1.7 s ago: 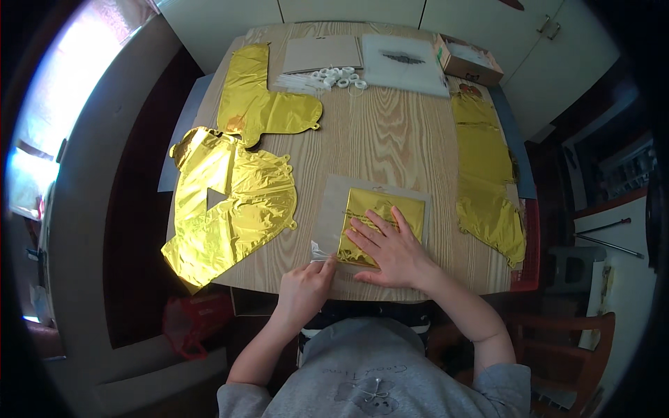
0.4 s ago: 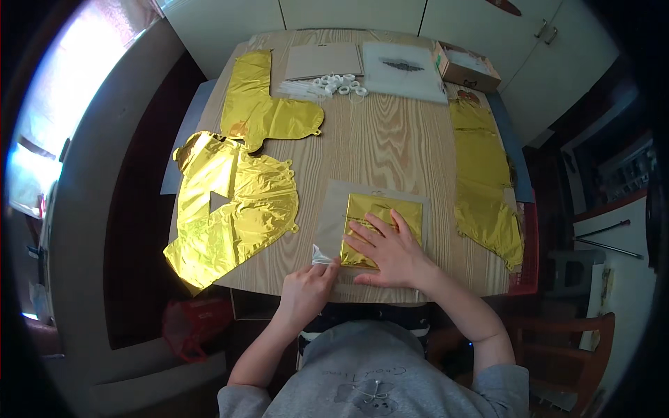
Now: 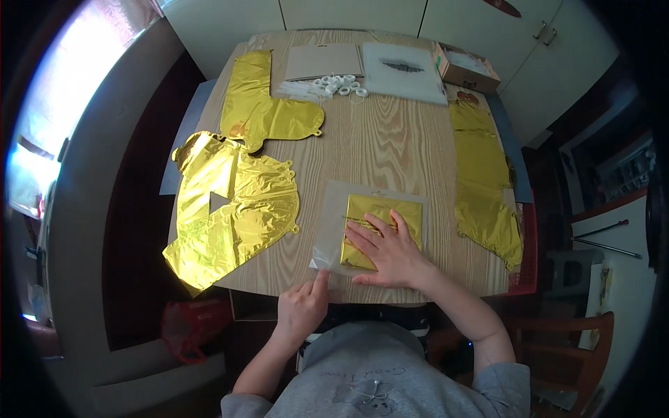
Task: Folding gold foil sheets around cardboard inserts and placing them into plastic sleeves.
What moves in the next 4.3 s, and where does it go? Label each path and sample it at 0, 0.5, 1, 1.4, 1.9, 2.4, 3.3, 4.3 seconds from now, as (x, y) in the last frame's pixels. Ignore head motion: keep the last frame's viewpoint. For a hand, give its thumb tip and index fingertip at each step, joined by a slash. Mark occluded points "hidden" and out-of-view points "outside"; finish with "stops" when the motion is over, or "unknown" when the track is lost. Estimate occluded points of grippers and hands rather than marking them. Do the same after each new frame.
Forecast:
left hand: (320, 289)/(323, 270) (326, 281)/(328, 266) (329, 280)/(330, 268) (318, 288)/(313, 290) (330, 282)/(321, 283) (327, 279)/(327, 266) (318, 284)/(329, 273) (306, 302)/(325, 267)
right hand: (354, 280)/(348, 231) (353, 282)/(349, 229) (352, 283)/(348, 230) (357, 283)/(350, 241) (354, 291)/(340, 256) (351, 291)/(342, 248) (330, 307)/(327, 299) (328, 302)/(330, 294)

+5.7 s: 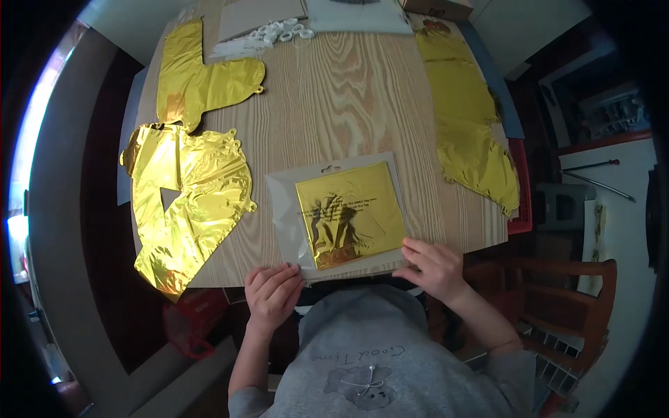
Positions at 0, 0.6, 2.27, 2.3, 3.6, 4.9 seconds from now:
left hand: (299, 280)/(299, 276) (296, 272)/(291, 278) (308, 263)/(299, 226) (307, 264)/(300, 225) (298, 251)/(298, 219) (281, 209)/(256, 177)
right hand: (400, 268)/(405, 249) (398, 255)/(407, 253) (414, 261)/(400, 241) (414, 261)/(400, 241) (412, 263)/(399, 241) (411, 230)/(403, 205)

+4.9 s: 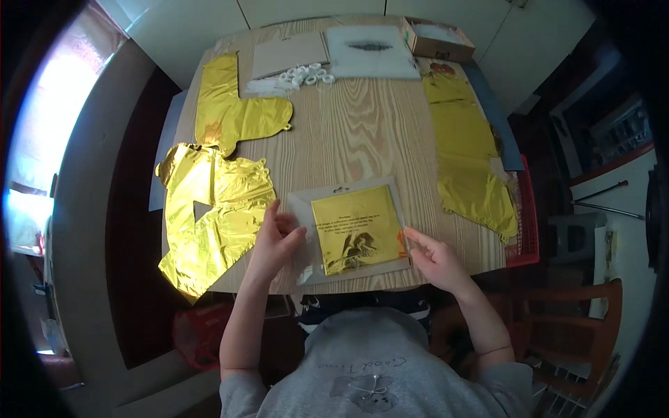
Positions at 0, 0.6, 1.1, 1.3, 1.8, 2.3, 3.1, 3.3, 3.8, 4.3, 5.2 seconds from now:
plastic sleeve with folded gold foil and cardboard: (348, 231) (338, 218) (344, 223) (351, 212) (351, 201) (359, 201) (347, 201) (348, 202) (365, 220) (366, 230) (477, 299)
left hand: (301, 229)/(280, 201) (287, 213)/(269, 190) (282, 239)/(272, 204) (300, 238)/(291, 207) (297, 223)/(300, 212) (315, 229)/(333, 208) (301, 226)/(318, 203) (301, 229)/(310, 207) (331, 242)/(324, 223) (319, 228)/(312, 207) (431, 305)/(448, 299)
right hand: (413, 253)/(407, 232) (391, 209)/(383, 215) (407, 212)/(399, 193) (401, 202)/(394, 180) (418, 199)/(407, 189) (404, 235)/(402, 185) (417, 212)/(425, 224) (434, 217)/(440, 226) (410, 222)/(410, 203) (419, 212)/(407, 213) (508, 302)/(517, 299)

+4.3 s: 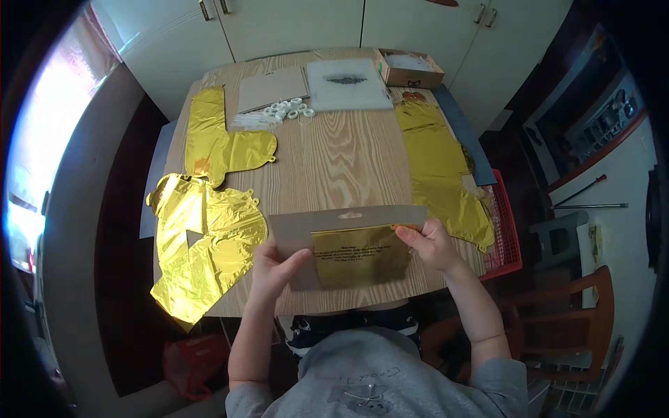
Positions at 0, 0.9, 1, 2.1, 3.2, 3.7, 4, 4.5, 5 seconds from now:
plastic sleeve with folded gold foil and cardboard: (351, 250) (462, 305) (470, 309) hidden hidden hidden hidden hidden hidden
left hand: (308, 251)/(301, 232) (418, 315)/(433, 307) (435, 332)/(451, 325) (379, 327)/(385, 318) (249, 323)/(248, 323) (231, 321)/(236, 316) (223, 333)/(221, 330) (225, 281)/(216, 266) (259, 260)/(255, 251)
right hand: (398, 229)/(388, 232) (492, 303)/(501, 299) (495, 319)/(493, 328) (459, 256)/(460, 258) outside outside outside (269, 244)/(257, 228) (265, 238)/(262, 230)

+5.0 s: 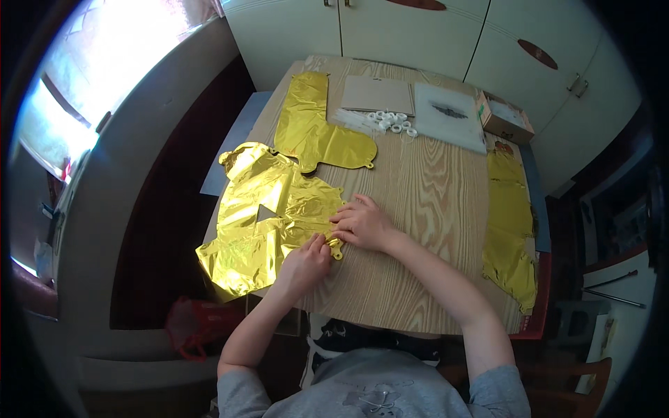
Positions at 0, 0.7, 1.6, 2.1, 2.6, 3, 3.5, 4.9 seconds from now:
gold foil letter A balloon: (278, 215) (278, 215) (278, 214) (279, 215) (279, 213) (281, 211) (282, 212) (222, 213)
left hand: (324, 256)/(323, 247) (321, 255)/(319, 248) (318, 252)/(318, 248) (314, 244)/(314, 243) (306, 238)/(303, 239) (304, 240)/(299, 240) (284, 231)/(279, 231) (181, 217)/(183, 221)
right hand: (337, 237)/(335, 229) (342, 249)/(335, 244) (339, 239)/(336, 235) (333, 237)/(331, 226) (343, 250)/(343, 243) (336, 243)/(338, 232) (330, 247)/(330, 210) (328, 245)/(330, 199)

